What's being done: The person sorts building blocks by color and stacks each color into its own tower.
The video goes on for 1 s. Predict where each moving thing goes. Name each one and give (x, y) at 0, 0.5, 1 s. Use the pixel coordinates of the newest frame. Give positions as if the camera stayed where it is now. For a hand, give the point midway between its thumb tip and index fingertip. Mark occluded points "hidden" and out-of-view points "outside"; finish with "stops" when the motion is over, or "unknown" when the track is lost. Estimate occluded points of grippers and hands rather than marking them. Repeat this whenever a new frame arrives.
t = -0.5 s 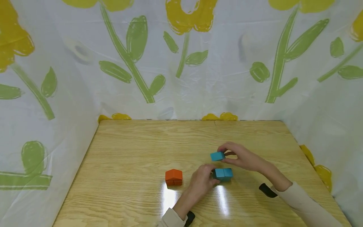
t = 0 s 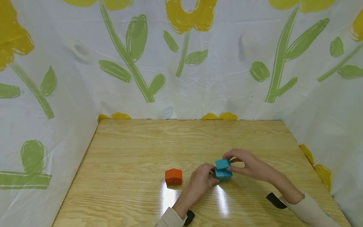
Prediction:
teal building block: (222, 164) (223, 171) (223, 171)

